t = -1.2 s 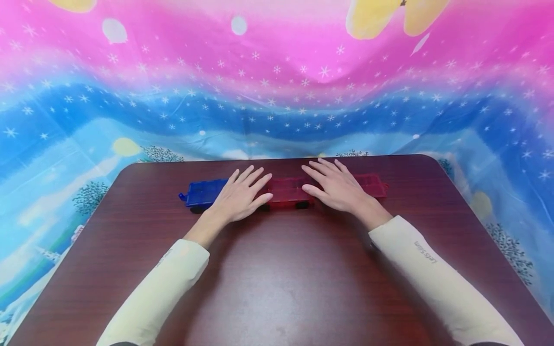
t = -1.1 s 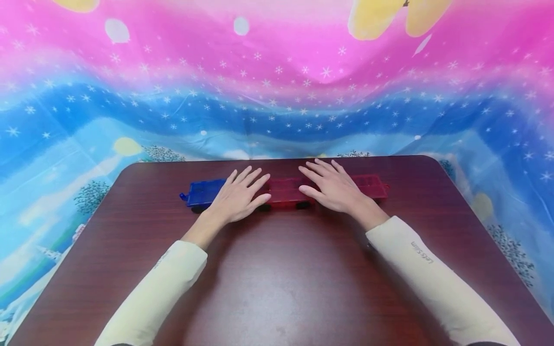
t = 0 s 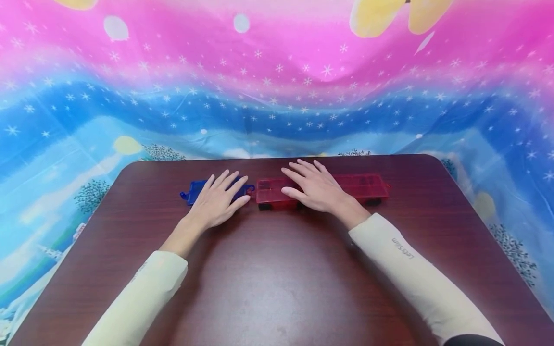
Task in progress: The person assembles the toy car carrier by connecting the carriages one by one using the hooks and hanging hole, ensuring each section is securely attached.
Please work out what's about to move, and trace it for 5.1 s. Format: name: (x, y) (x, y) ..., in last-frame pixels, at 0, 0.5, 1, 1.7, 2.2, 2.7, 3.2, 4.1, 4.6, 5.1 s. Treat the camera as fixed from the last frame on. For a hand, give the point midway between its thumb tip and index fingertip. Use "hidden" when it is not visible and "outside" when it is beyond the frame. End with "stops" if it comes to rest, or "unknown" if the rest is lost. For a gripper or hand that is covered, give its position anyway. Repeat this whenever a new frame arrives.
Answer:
left hand: (250, 188) (236, 189) unknown

